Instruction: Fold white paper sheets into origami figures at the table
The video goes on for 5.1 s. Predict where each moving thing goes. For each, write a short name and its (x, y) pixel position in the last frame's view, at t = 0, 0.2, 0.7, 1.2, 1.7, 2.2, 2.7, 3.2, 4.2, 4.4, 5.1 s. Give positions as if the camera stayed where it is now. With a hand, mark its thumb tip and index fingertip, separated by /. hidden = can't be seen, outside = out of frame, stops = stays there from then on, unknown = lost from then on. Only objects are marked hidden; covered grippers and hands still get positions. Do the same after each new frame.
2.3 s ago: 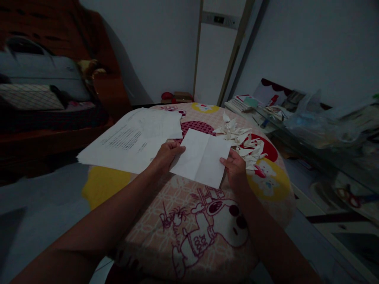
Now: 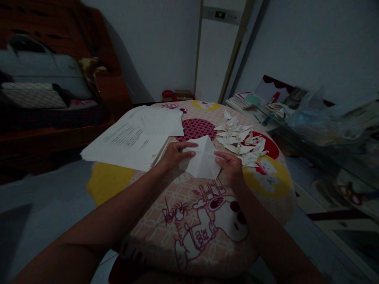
white origami paper: (203, 158) (202, 161) (202, 161) (203, 165) (205, 165) (206, 167) (208, 168) (206, 172) (204, 175) (205, 178) (206, 173)
left hand: (196, 154)/(196, 146) (195, 155)/(194, 149) (195, 154)/(195, 151) (202, 156)/(203, 156) (207, 158)/(204, 158) (208, 159)/(205, 159) (208, 160)/(205, 159) (209, 162)/(205, 160) (197, 166)/(203, 157) (202, 170)/(208, 172) (197, 192)/(210, 182)
right hand: (215, 159)/(214, 154) (213, 160)/(212, 155) (214, 159)/(211, 155) (211, 159)/(205, 159) (211, 159)/(206, 160) (211, 161)/(207, 161) (210, 162)/(208, 162) (212, 162)/(209, 164) (210, 167)/(208, 164) (209, 169)/(209, 168) (217, 188)/(208, 189)

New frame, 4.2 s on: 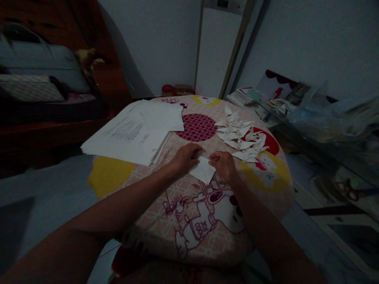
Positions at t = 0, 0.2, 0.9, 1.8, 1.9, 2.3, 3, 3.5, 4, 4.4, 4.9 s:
left hand: (197, 161)/(203, 152) (202, 164)/(208, 167) (197, 186)/(209, 177) (197, 186)/(209, 176) (197, 186)/(209, 175) (199, 173)/(208, 161) (193, 168)/(201, 156) (199, 166)/(199, 157) (205, 170)/(203, 161) (205, 158)/(200, 161) (206, 153)/(198, 161)
right hand: (210, 162)/(208, 159) (209, 164)/(209, 163) (216, 182)/(208, 183) (212, 184)/(206, 186) (213, 184)/(206, 187) (214, 183)/(206, 184) (211, 182)/(210, 169) (211, 167)/(212, 166) (208, 166)/(208, 164) (205, 163)/(208, 164) (202, 160)/(206, 166)

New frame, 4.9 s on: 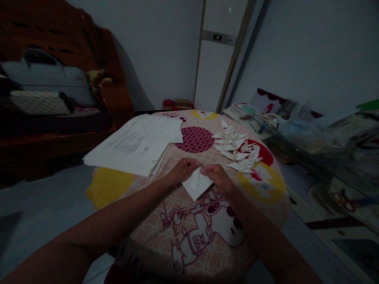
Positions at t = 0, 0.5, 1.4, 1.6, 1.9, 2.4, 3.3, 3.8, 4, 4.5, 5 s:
white origami paper: (197, 183) (200, 177) (195, 176) (196, 177) (197, 179) (198, 178) (199, 177) stops
left hand: (204, 164)/(196, 172) (200, 165)/(192, 171) (194, 162)/(197, 162) (194, 163)/(198, 162) (196, 171)/(198, 172) (195, 185)/(198, 178) (196, 186)/(196, 184) (192, 182)/(193, 184) (188, 181)/(188, 182) (186, 179)/(186, 182) (187, 179)/(183, 182)
right hand: (200, 170)/(204, 177) (205, 168)/(207, 174) (206, 173)/(208, 180) (206, 175)/(208, 179) (205, 176)/(203, 176) (208, 181)/(200, 182) (202, 185)/(200, 187) (202, 181)/(203, 186) (203, 182)/(204, 186) (203, 179)/(204, 183) (202, 179)/(205, 183)

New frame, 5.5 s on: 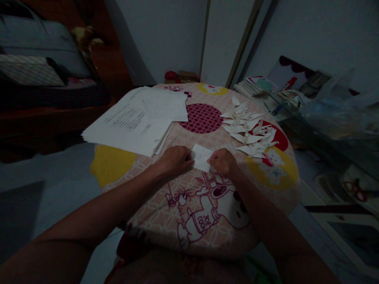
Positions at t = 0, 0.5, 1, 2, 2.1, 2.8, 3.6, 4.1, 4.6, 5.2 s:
left hand: (190, 161)/(187, 164) (190, 161)/(186, 164) (198, 166)/(204, 168) (189, 160)/(195, 163) (188, 160)/(195, 163) (190, 162)/(194, 159) (187, 161)/(191, 158) (194, 165)/(201, 169) (180, 165)/(187, 171) (197, 162)/(204, 167)

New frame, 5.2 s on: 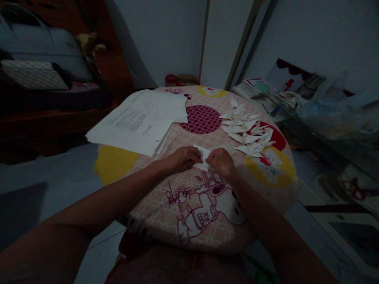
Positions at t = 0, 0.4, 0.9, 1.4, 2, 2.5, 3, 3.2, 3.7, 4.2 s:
white origami paper: (203, 158) (202, 158) (203, 158) (203, 158) (200, 160) (205, 165) stops
left hand: (197, 162)/(204, 166) (195, 163)/(203, 167) (195, 163)/(203, 166) (197, 162)/(202, 136) (201, 151)/(201, 137) (201, 165)/(206, 155) (197, 164)/(203, 167) (197, 165)/(203, 168) (197, 179)/(202, 171) (197, 173)/(197, 176)
right hand: (208, 160)/(208, 162) (208, 163)/(208, 162) (214, 153)/(213, 153) (207, 151)/(210, 150) (205, 158)/(211, 161) (206, 157)/(205, 147) (206, 156)/(202, 150) (211, 160)/(205, 159) (203, 178)/(202, 175) (204, 176)/(205, 180)

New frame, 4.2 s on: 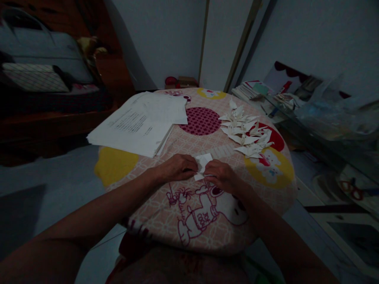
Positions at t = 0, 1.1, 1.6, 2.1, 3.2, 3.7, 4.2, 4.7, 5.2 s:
left hand: (197, 174)/(197, 177) (200, 168)/(198, 170) (197, 165)/(195, 169) (195, 166)/(193, 169) (196, 167)/(193, 171) (196, 166)/(192, 172) (200, 171)/(203, 172) stops
right hand: (204, 177)/(205, 180) (204, 171)/(205, 177) (205, 167)/(201, 163) (204, 168)/(200, 166) (205, 169)/(201, 167) (205, 169)/(201, 167) (208, 169)/(203, 169) (215, 171)/(216, 174) (215, 173)/(216, 176)

